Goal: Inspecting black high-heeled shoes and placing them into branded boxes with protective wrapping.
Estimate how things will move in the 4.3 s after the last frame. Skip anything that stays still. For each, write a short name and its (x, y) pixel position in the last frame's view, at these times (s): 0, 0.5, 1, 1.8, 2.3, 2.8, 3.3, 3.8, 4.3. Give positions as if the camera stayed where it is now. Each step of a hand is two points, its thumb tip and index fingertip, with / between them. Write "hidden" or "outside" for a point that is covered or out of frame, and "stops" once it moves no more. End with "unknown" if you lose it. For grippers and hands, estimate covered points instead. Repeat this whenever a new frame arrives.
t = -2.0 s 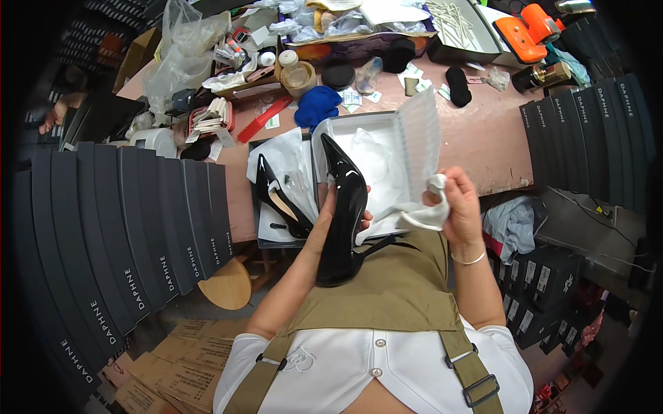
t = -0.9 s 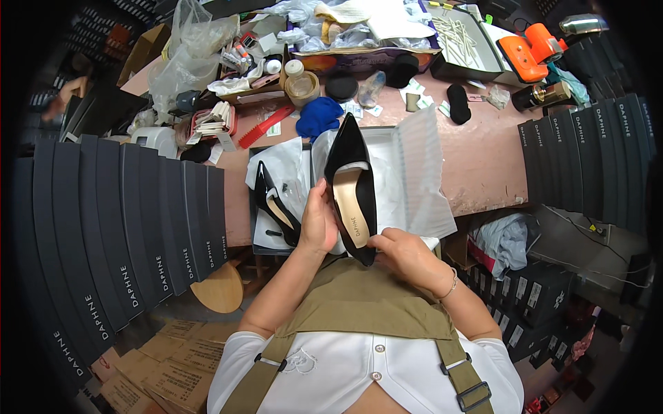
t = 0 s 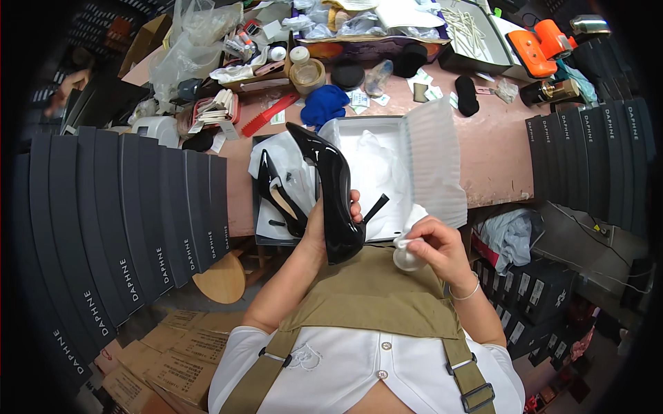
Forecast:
black patent high-heeled shoe: (336, 195) (341, 195) (349, 191) (371, 171) stops
black patent high-heeled shoe: (280, 197) (280, 197) (280, 197) (271, 198) (345, 204) (356, 221) (337, 212) (338, 217) (345, 227)
white wiping cloth: (409, 248) (366, 250) (392, 232) (415, 215) (422, 89) stops
white foam toe insert: hidden hidden hidden (269, 185) (343, 182) (366, 173) (393, 163) (395, 156) (395, 156)
white paper toe stuffing: hidden hidden hidden hidden hidden hidden (331, 196) (358, 198) hidden
left hand: (328, 182)/(354, 194) (337, 190)/(356, 195) (347, 191)/(355, 192) (273, 208)/(261, 191) (322, 194)/(349, 191) (327, 208)/(356, 204) (308, 195)/(344, 195) (310, 201)/(345, 201) (312, 199)/(341, 191)
right hand: (408, 245)/(408, 237) (369, 262)/(369, 252) (360, 248)/(364, 244) (404, 186)/(406, 185) (362, 164)/(362, 149) (343, 201)/(348, 197) (378, 190)/(387, 187) (376, 208)/(372, 197) (316, 200)/(324, 202)

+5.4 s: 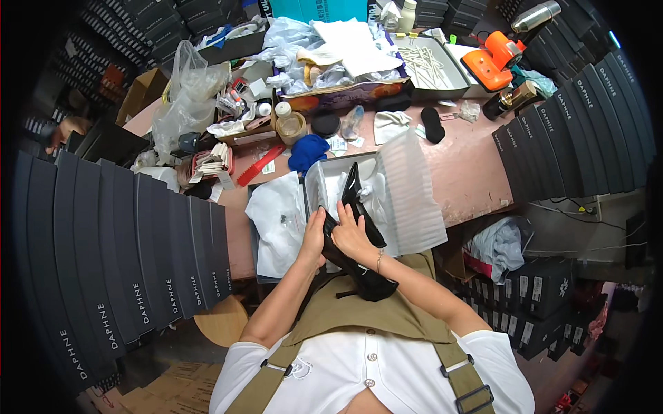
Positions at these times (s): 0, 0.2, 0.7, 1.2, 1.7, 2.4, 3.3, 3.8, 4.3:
black patent high-heeled shoe: (352, 261) (351, 264) (350, 266) (349, 262) (345, 244) (349, 232) (344, 244) stops
white foam toe insert: (375, 188) (375, 188) (375, 188) (375, 188) (375, 188) (375, 188) (375, 188) (360, 189) (347, 230)
left hand: (319, 208)/(329, 207) (314, 211)/(323, 211) (316, 213)/(328, 207) (312, 204)/(323, 202) (320, 230)/(356, 228) (322, 225)/(355, 222) (317, 231)/(347, 228) (313, 227)/(345, 228) (328, 230)/(326, 220)
right hand: (330, 235)/(338, 236) (328, 239)/(335, 238) (349, 267)/(337, 252) (319, 248)/(324, 245) (366, 211)/(362, 215) (355, 174)/(355, 170) (347, 252)/(346, 250) (366, 186)/(358, 177) (361, 237)/(351, 222)

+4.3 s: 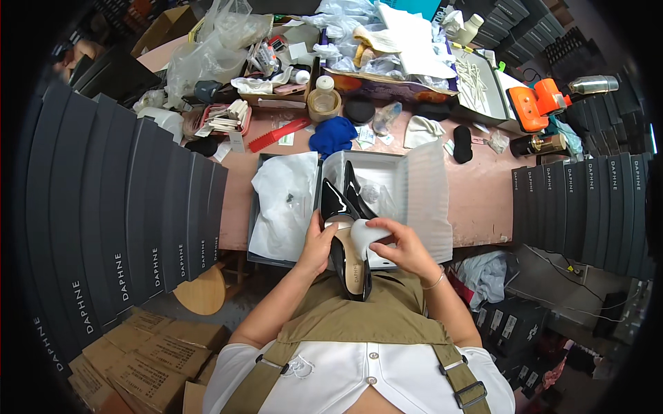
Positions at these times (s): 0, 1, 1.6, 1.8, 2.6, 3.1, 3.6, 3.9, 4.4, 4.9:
black patent high-heeled shoe: (345, 241) (364, 241) (369, 230) (371, 231) (336, 292) (325, 297) (326, 298) (331, 293) (341, 238) (346, 249)
white wiping cloth: (423, 131) (423, 131) (423, 131) (423, 131) (376, 272) (407, 256) (394, 248) (421, 242) (378, 260) (374, 249)
white foam toe insert: (366, 235) (358, 218) (372, 214) (375, 215) (358, 279) (354, 285) (355, 284) (354, 281) (343, 221) (347, 231)
left hand: (337, 223)/(336, 212) (360, 226)/(347, 203) (371, 223)/(356, 200) (374, 226)/(361, 200) (353, 275)/(368, 249) (344, 277)/(362, 257) (347, 276)/(362, 255) (347, 274)/(361, 252) (338, 215)/(333, 185) (354, 240)/(334, 189)
right hand: (375, 244)/(369, 225) (359, 213)/(355, 181) (445, 153)/(447, 153) (431, 157)/(434, 159) (380, 274)/(380, 268) (370, 288)/(365, 281) (373, 268)/(370, 264) (382, 249)/(382, 245) (380, 239)/(378, 236) (376, 226)/(371, 224)

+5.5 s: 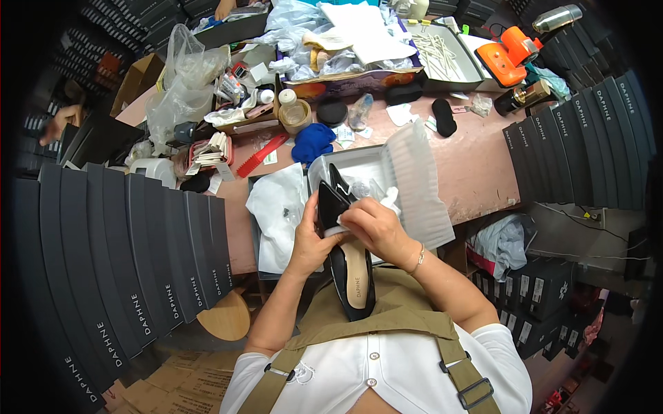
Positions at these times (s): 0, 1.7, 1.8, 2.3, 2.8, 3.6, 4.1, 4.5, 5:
black patent high-heeled shoe: (347, 250) (349, 256) (351, 255) (352, 250) (328, 231) (334, 220) (393, 204) (392, 205) (383, 208)
white wiping cloth: (387, 201) (405, 112) stops
left hand: (350, 234)/(323, 191) (338, 238)/(328, 212) (338, 240)/(327, 214) (339, 241)/(330, 213) (325, 229)/(344, 230) (326, 228)/(338, 218) (365, 254)/(356, 228) (366, 259)/(364, 240) (352, 249)/(361, 242)
right hand: (350, 227)/(349, 220) (347, 252)/(349, 244) (348, 254)/(351, 246) (348, 229)/(350, 191) (362, 265)/(356, 237) (353, 257)/(355, 229) (388, 203)/(370, 202) (387, 208)/(369, 205) (378, 213)/(360, 213)

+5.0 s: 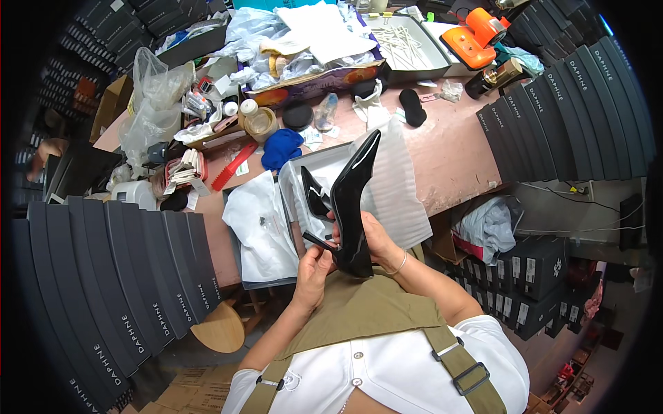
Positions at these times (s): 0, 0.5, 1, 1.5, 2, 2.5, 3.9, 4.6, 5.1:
black patent high-heeled shoe: (315, 194) (315, 194) (315, 194) (315, 194) (315, 194) (327, 197) (309, 285) (324, 177) (421, 166)
black patent high-heeled shoe: (350, 207) (293, 273) (306, 214) (316, 235) (290, 291) (248, 221) stops
black oval sponge pad: (412, 108) (412, 108) (411, 107) (314, 207) (297, 258) (342, 222) hidden (397, 123) (397, 123)
white fabric shoe bag: (326, 181) (326, 181) (326, 181) (326, 181) (326, 181) (326, 181) (326, 181) (326, 181) (341, 210)
left hand: (325, 251)/(335, 243) (318, 235)/(331, 229) (299, 189)/(325, 185) (291, 223)/(301, 213) (271, 241)/(285, 237) (281, 259)/(305, 259) (284, 241)/(299, 242) (326, 206)/(342, 203) (329, 173)/(317, 180)
right hand: (347, 212)/(330, 214) (325, 242)/(310, 225) (411, 115)/(417, 105) (323, 232)/(312, 222) (316, 274)/(302, 266) (349, 228)/(348, 212) (318, 271)/(303, 263) (351, 211)/(349, 155) (438, 191)/(412, 188)

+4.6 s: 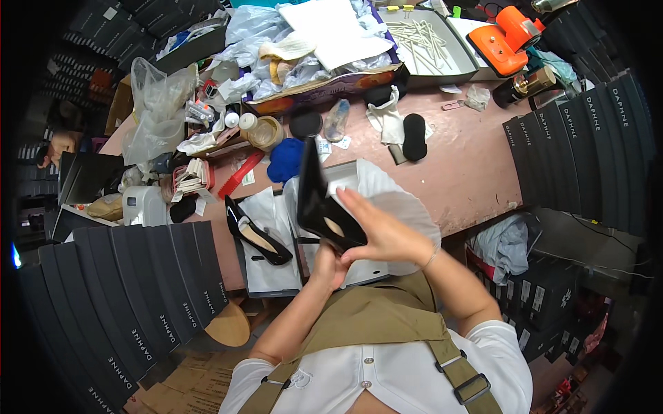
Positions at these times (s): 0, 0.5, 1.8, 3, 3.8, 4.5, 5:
black patent high-heeled shoe: (324, 207) (430, 204) (364, 276) (369, 276) (329, 245) (351, 225) (328, 240)
black patent high-heeled shoe: (254, 235) (254, 235) (254, 235) (254, 235) (254, 235) (254, 235) (269, 245)
white fabric shoe bag: (357, 254) (346, 233) (332, 271) (322, 272) (321, 259) (349, 226) (328, 240)
left hand: (330, 228)/(348, 224) (337, 189)/(324, 195) (354, 289)/(339, 253) (325, 280)/(337, 271) (314, 323)/(320, 303) (321, 264)/(312, 239) (278, 257)/(263, 241)
right hand: (350, 245)/(353, 183) (448, 229)/(420, 221) (395, 263)/(365, 272) (416, 282)/(374, 278) (316, 276)/(311, 255) (348, 239)/(351, 216) (303, 286)/(300, 239)

